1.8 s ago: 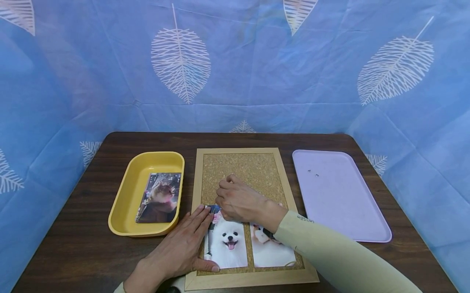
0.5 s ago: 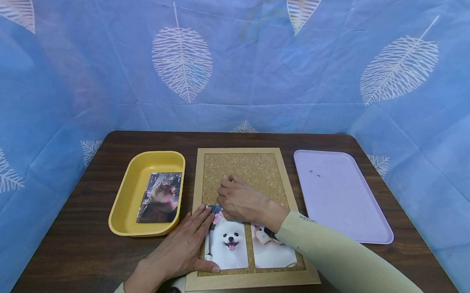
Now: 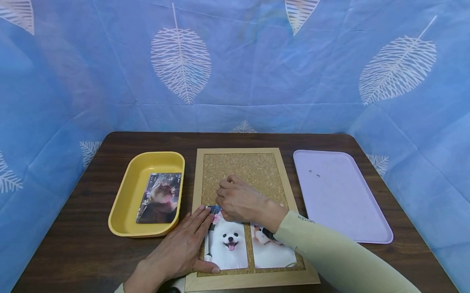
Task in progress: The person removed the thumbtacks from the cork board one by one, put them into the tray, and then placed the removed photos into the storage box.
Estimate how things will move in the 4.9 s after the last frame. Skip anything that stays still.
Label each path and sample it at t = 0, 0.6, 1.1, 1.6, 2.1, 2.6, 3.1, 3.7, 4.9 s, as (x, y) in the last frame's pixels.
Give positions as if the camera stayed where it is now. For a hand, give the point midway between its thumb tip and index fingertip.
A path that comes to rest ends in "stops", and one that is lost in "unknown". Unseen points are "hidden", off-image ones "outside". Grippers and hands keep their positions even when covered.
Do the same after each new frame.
right hand: (229, 206) (230, 206) (232, 207) (230, 207) (230, 207) (230, 207) (230, 208) (230, 208) (272, 186)

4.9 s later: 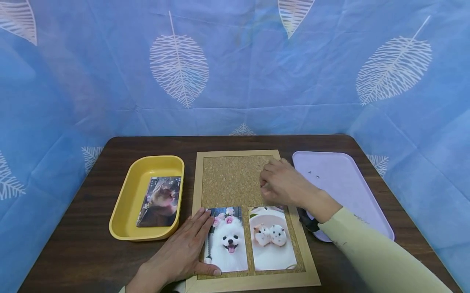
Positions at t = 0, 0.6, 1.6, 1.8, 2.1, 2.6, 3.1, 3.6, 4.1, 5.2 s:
left hand: (224, 243) (224, 243) (224, 242) (224, 242) (224, 243) (224, 243) (225, 240) (224, 238) (224, 219) (220, 204)
right hand: (271, 187) (320, 183) (324, 184) (323, 182) (314, 178) (286, 194) (251, 233) (244, 244) stops

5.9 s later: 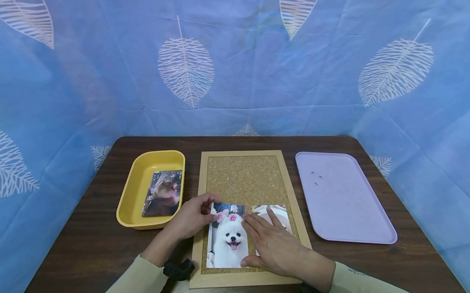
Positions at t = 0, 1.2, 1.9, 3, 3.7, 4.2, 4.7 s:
white dog photo: (228, 235) (226, 222) (214, 210) (139, 183) (155, 185) (161, 189) (163, 191)
left hand: (225, 210) (220, 208) (206, 198) (135, 173) (151, 176) (158, 178) (161, 182)
right hand: (247, 241) (247, 233) (243, 226) (244, 240) unknown

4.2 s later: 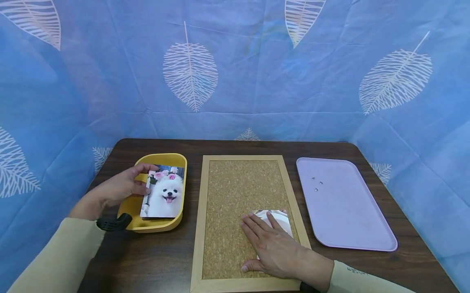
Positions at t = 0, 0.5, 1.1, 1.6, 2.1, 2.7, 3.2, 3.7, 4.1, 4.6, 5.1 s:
left hand: (160, 180) (163, 185) (163, 186) (163, 181) (157, 177) (165, 174) (208, 199) (233, 218) (257, 231) (270, 241) (270, 244)

